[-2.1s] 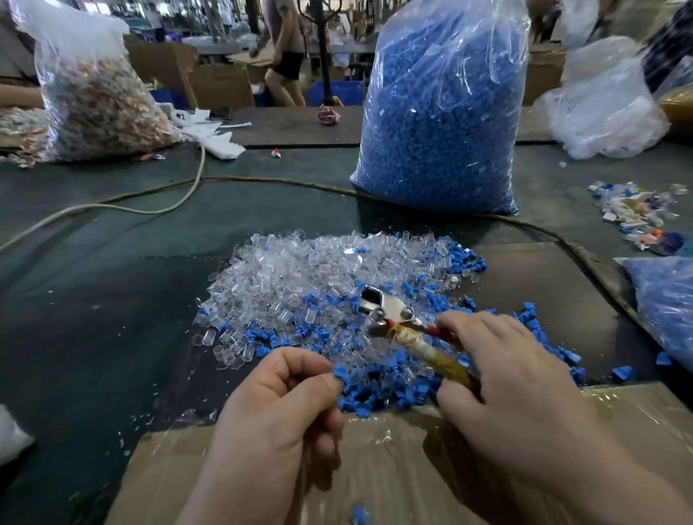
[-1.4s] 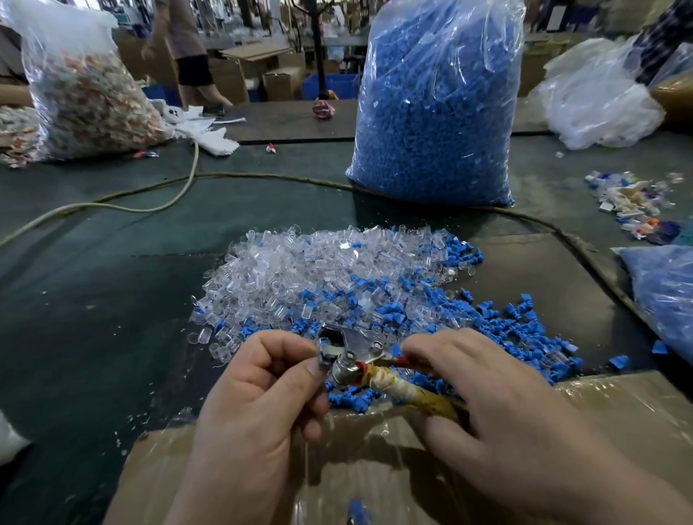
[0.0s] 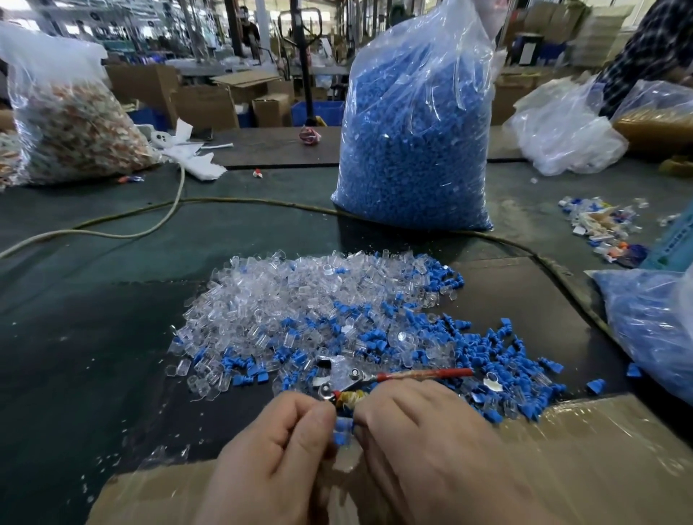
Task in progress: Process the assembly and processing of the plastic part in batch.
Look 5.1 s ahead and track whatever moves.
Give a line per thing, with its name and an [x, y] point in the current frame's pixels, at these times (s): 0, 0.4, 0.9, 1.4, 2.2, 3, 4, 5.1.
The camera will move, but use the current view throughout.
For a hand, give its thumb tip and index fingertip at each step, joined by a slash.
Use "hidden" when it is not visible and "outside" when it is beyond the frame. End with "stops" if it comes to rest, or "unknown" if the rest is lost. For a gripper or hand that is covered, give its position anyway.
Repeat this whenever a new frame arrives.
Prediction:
pliers with red and yellow handles: [374, 388] [374, 388] [374, 388] [374, 388] [374, 388] [374, 388] [383, 382] [372, 416]
small blue and clear plastic part: [342, 431] [371, 457] outside stops
small blue and clear plastic part: hidden hidden hidden hidden hidden [347, 425] [339, 426] [309, 401]
left hand: [333, 414]/[339, 415] [371, 462]/[367, 449] [351, 453]/[327, 430] [313, 430]/[315, 420] [334, 434]/[329, 421] [342, 430]/[343, 426] [337, 437]/[332, 439] [310, 419]/[306, 406]
right hand: [358, 431]/[356, 426] [368, 437]/[380, 478] [330, 464]/[340, 414] [325, 442]/[346, 433] [347, 456]/[339, 440] [352, 427]/[341, 418] [389, 409]/[397, 323] [411, 455]/[373, 382]

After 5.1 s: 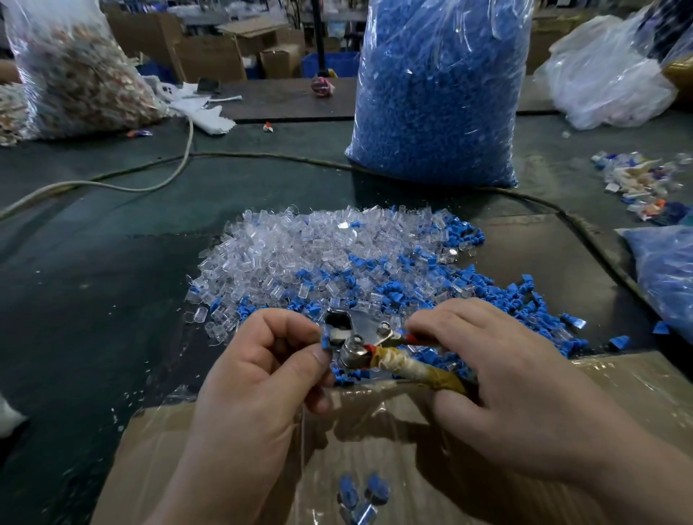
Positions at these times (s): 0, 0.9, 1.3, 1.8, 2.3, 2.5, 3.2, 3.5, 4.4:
pliers with red and yellow handles: [392, 351] [398, 342] [412, 321] stops
small blue and clear plastic part: [326, 341] [353, 375] [360, 373] [356, 374] [381, 446] [345, 493] stops
left hand: [326, 359]/[322, 345] [345, 379]/[350, 371] [348, 375]/[353, 365] [347, 365]/[341, 380] [393, 454]/[365, 436] [356, 387]/[335, 381] [355, 373]/[339, 327] [344, 373]/[341, 357] [278, 323]/[279, 308]
right hand: [428, 394]/[390, 327] [406, 373]/[420, 338] [378, 374]/[381, 375] [374, 377]/[369, 375] [374, 383]/[401, 401] [361, 386]/[372, 353] [342, 377]/[353, 369] [346, 386]/[354, 388] [354, 376]/[344, 365]

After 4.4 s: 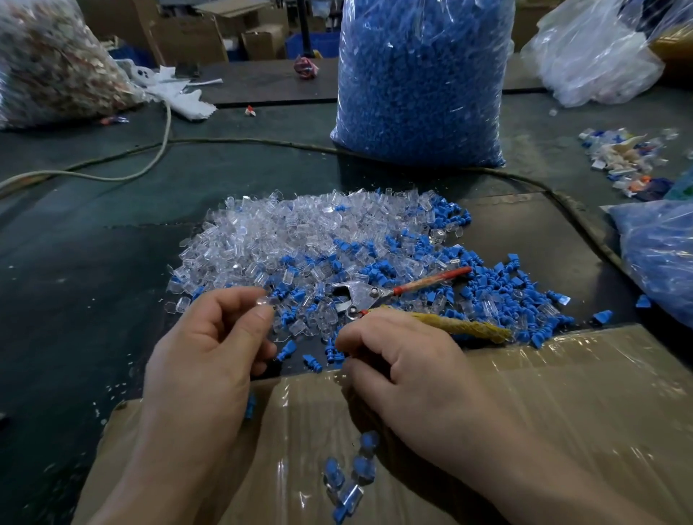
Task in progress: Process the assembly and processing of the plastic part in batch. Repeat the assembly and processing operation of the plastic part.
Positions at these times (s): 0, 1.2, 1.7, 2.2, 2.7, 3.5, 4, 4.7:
small blue and clear plastic part: [263, 302] [298, 315] [299, 316] [316, 317] [336, 343] [343, 349] [324, 337] [313, 330]
left hand: [261, 309]/[260, 294] [286, 318]/[311, 311] [296, 323]/[302, 318] [308, 332]/[314, 324] [331, 345]/[328, 332] [352, 361]/[346, 351] [323, 345]/[315, 339] [315, 345]/[308, 332]
right hand: [339, 359]/[328, 348] [290, 435]/[312, 390] [317, 411]/[333, 405] [349, 348]/[332, 341] [340, 352]/[331, 346] [337, 354]/[319, 340] [390, 342]/[401, 275] [404, 318]/[407, 283]

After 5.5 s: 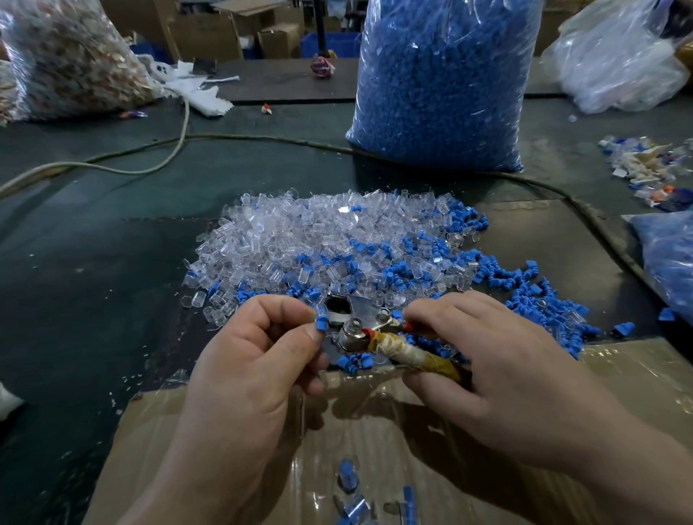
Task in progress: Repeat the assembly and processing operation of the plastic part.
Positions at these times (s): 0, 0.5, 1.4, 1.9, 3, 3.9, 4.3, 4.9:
pliers with red and yellow handles: [394, 338] [396, 340] [414, 311] stops
small blue and clear plastic part: [322, 324] [328, 326] [362, 357] [358, 362] [391, 469] stops
left hand: [318, 329]/[321, 325] [324, 337]/[328, 331] [354, 355]/[356, 348] [352, 329]/[351, 358] [342, 351]/[334, 339] [358, 374]/[372, 350] [331, 349]/[330, 310] [329, 336]/[331, 326]
right hand: [410, 381]/[384, 320] [399, 376]/[384, 327] [374, 358]/[392, 343] [374, 358]/[385, 375] [334, 367]/[357, 350] [357, 359]/[369, 364] [385, 358]/[389, 365] [372, 332]/[363, 331]

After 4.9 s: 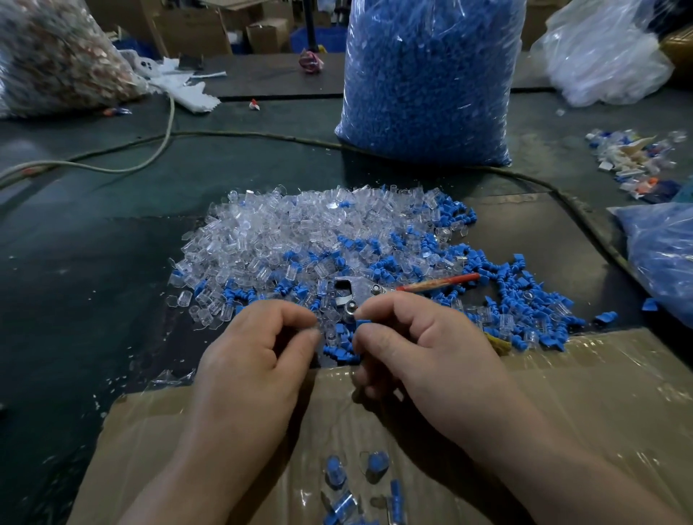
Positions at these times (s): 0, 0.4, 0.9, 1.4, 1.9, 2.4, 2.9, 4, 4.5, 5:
pliers with red and yellow handles: [398, 292] [398, 292] [398, 292] [398, 292] [398, 305] [395, 293] [371, 325] [391, 319] [398, 310] [398, 310]
small blue and clear plastic part: [363, 324] [356, 338] [359, 349] [341, 346] [335, 339] [324, 326] [303, 316] [340, 350] [351, 355] [371, 420]
left hand: [316, 333]/[317, 323] [343, 356]/[347, 335] [354, 357]/[356, 340] [338, 357]/[342, 348] [331, 351]/[328, 345] [324, 347]/[321, 331] [316, 326]/[306, 318] [330, 354]/[334, 338] [338, 336]/[337, 362] [367, 422]/[361, 407]
right hand: [358, 329]/[348, 327] [357, 327]/[352, 325] [357, 345]/[345, 343] [349, 350]/[334, 345] [395, 337]/[409, 269] [418, 333]/[415, 287] [402, 371]/[373, 304] [382, 340]/[397, 301] [356, 354]/[371, 368] [373, 354]/[403, 380]

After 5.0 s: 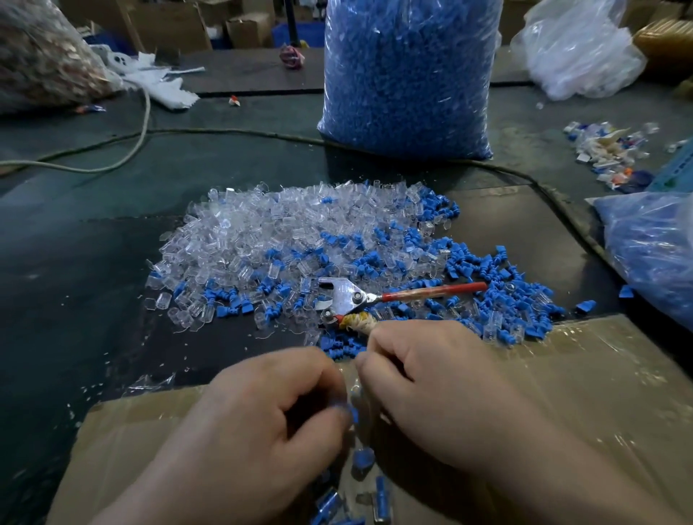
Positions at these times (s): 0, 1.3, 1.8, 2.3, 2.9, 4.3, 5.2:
pliers with red and yellow handles: [377, 310] [377, 310] [377, 310] [377, 310] [377, 310] [367, 302] [354, 325]
small blue and clear plastic part: [352, 415] [361, 439] stops
small blue and clear plastic part: hidden [309, 326] [332, 344] [333, 347] [331, 353] [315, 331] [289, 317]
left hand: [348, 416]/[343, 402] [313, 346]/[308, 298] [346, 367]/[334, 327] [338, 368]/[343, 321] [339, 373]/[341, 317] [317, 345]/[309, 333] [305, 330]/[289, 313]
right hand: [355, 348]/[385, 373] [339, 323]/[335, 337] [336, 341]/[344, 343] [338, 349]/[332, 340] [336, 355]/[320, 341] [379, 324]/[379, 277] [379, 369]/[356, 303]

